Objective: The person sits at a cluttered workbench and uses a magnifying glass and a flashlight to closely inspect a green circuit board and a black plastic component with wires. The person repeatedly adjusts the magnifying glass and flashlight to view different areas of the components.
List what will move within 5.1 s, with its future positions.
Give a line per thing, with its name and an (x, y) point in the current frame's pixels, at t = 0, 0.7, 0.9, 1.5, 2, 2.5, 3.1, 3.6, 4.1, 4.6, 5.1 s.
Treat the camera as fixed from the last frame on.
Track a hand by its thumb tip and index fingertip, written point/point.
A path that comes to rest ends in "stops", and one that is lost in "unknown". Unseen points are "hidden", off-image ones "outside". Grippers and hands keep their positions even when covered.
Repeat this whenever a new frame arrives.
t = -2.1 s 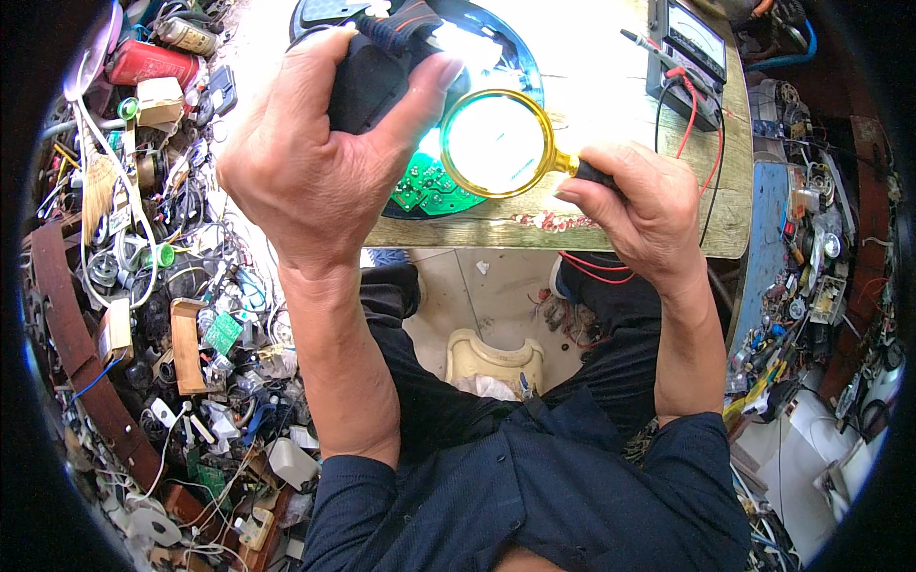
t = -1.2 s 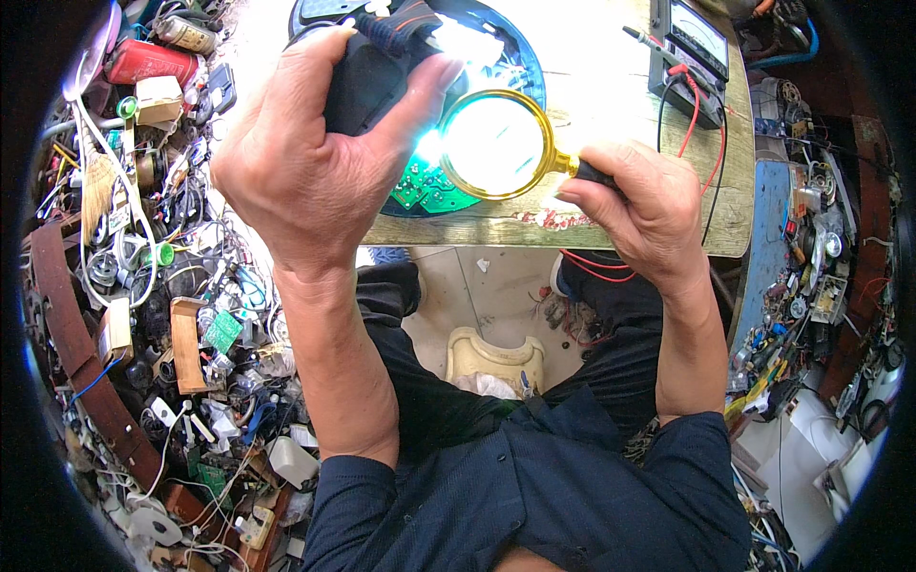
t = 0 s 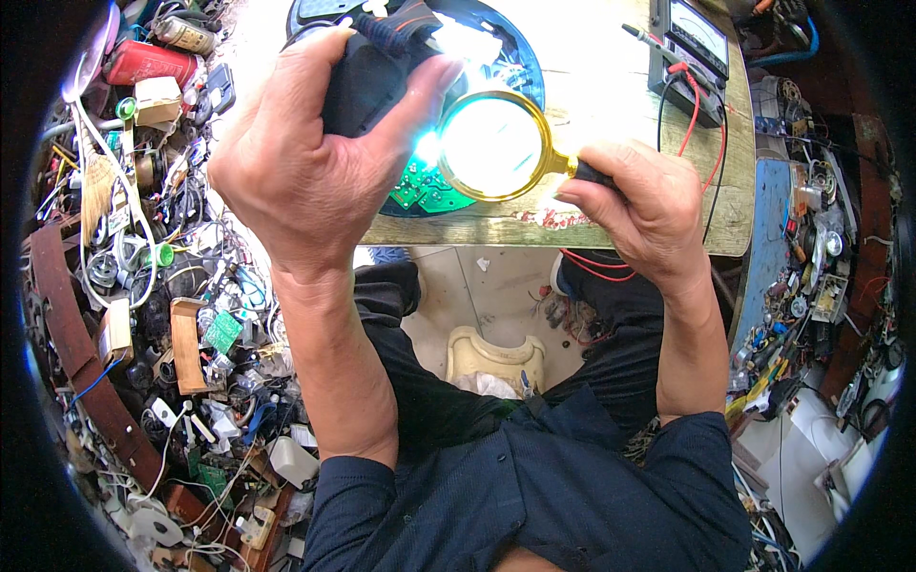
gold-rimmed magnifying glass: (499, 144) (502, 143) (503, 139) (502, 140) (503, 141) (500, 141) (501, 144) (503, 146) (504, 147) (549, 100) (593, 53)
right hand: (564, 194)/(575, 153) (564, 192)/(577, 151) (566, 190)/(579, 153) (564, 191)/(578, 153) (562, 191)/(574, 147) (562, 193)/(574, 150) (563, 194)/(573, 152) (564, 193)/(580, 156) (565, 192)/(579, 156) (598, 153)/(612, 124) (627, 113)/(635, 95)

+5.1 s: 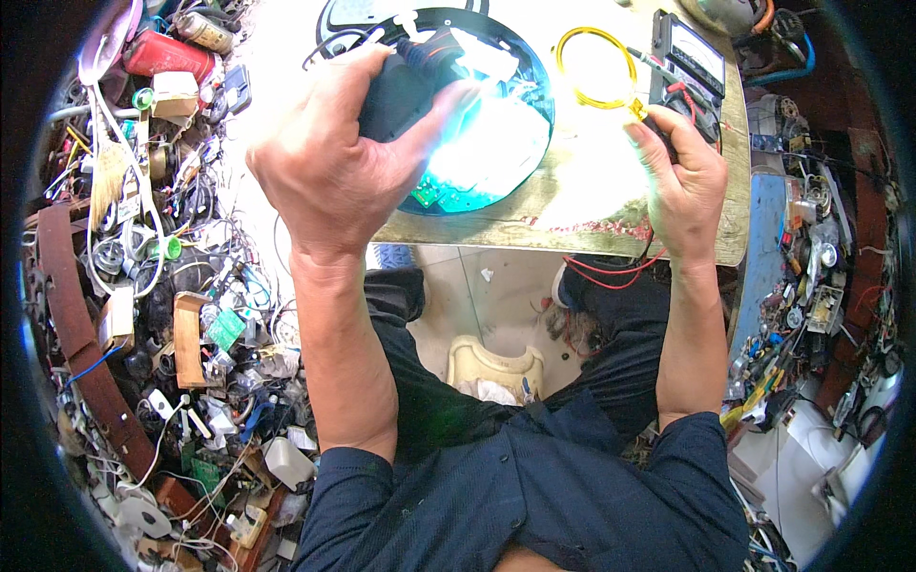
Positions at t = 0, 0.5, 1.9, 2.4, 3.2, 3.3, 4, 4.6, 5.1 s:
gold-rimmed magnifying glass: (600, 73) (626, 54) (622, 59) (624, 65) (620, 71) (621, 71) (616, 74) stops
right hand: (628, 127)/(636, 112) (650, 111)/(640, 102) (646, 119)/(640, 107) (648, 124)/(643, 110) (647, 130)/(644, 116) (647, 131)/(645, 116) (644, 134)/(644, 119) stops

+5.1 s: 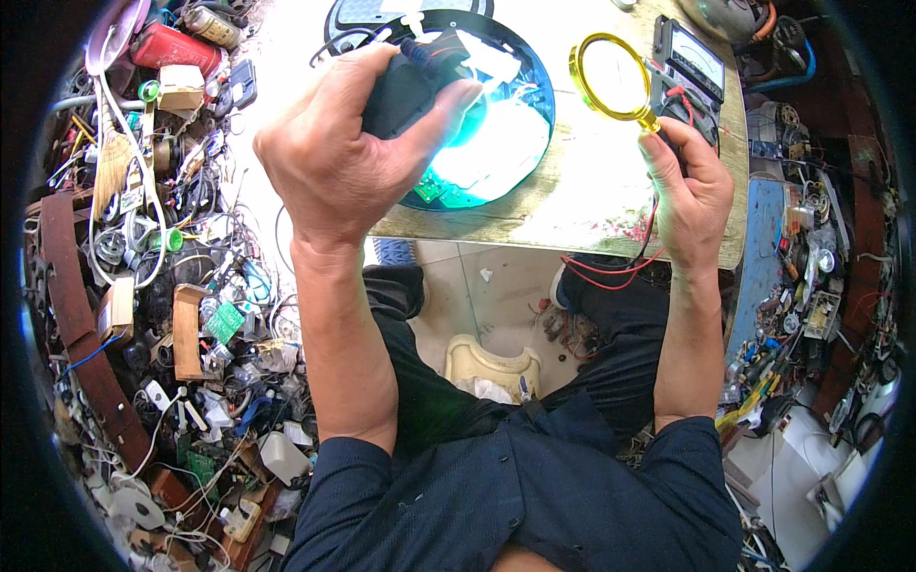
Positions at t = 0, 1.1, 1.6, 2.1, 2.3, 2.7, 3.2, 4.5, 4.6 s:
gold-rimmed magnifying glass: (614, 82) (610, 86) (611, 86) (611, 89) (613, 89) (604, 90) (597, 93) (588, 100) (589, 100)
right hand: (641, 140)/(643, 125) (637, 143)/(641, 130) (639, 146)/(643, 131) (638, 146)/(644, 131) (639, 147)/(643, 132) (631, 148)/(637, 133) (627, 148)/(633, 132) stops

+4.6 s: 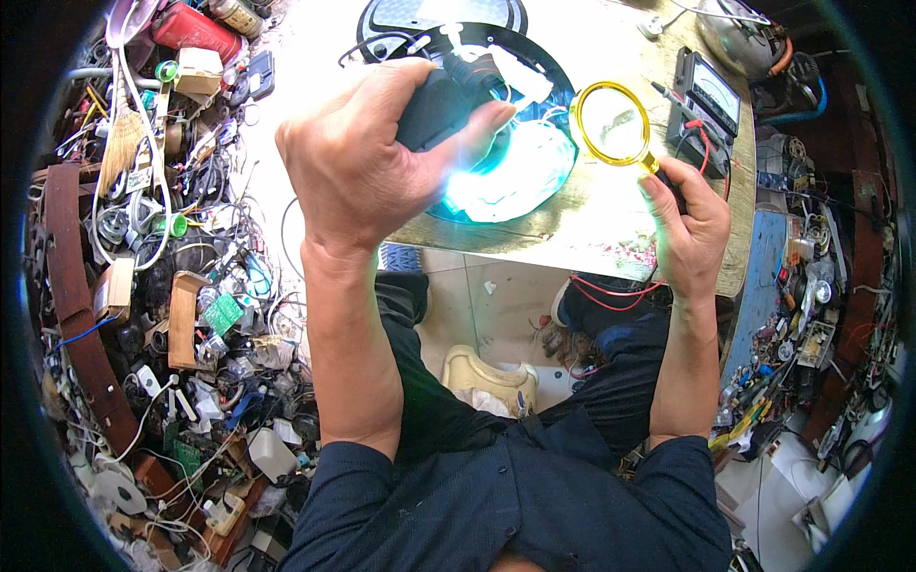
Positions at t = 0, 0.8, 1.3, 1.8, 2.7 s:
black flashlight with strap: (449, 100) (456, 96) (457, 87) (464, 84) (468, 87)
left hand: (496, 116)/(437, 79) (500, 108)/(440, 70) (502, 106)/(436, 58) (507, 107)/(440, 56) (511, 108)/(448, 57)

